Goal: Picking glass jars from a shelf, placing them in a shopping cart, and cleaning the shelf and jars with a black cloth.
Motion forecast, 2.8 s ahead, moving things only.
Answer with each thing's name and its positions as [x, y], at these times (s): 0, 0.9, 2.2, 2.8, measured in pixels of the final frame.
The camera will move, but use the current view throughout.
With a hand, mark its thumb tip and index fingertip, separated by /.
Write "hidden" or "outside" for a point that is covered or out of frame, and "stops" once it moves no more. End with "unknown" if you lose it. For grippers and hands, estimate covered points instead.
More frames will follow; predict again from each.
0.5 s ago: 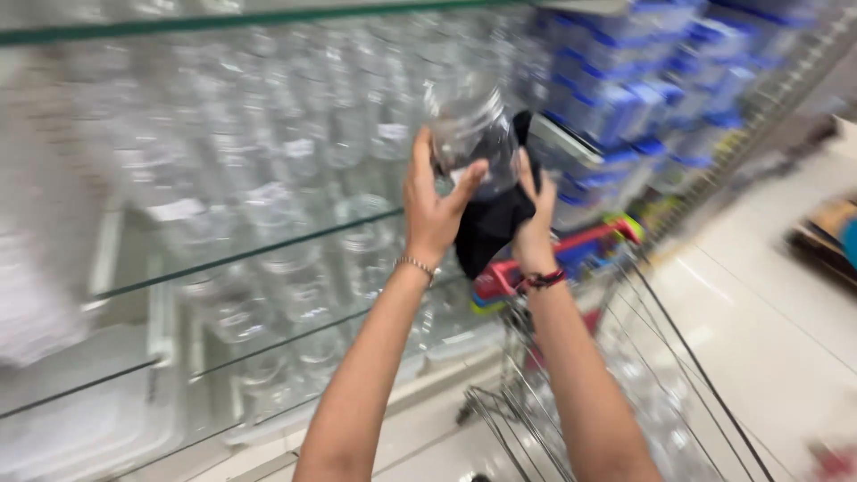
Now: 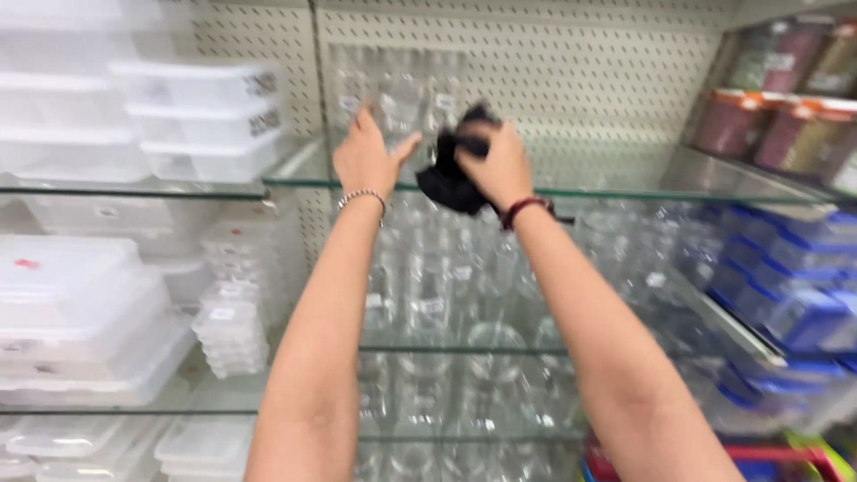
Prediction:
black cloth: [455, 171] [451, 168] outside outside
left hand: [422, 130]/[363, 105] [384, 146]/[364, 135] outside outside
right hand: [464, 150]/[468, 131] [455, 153]/[462, 131] outside outside

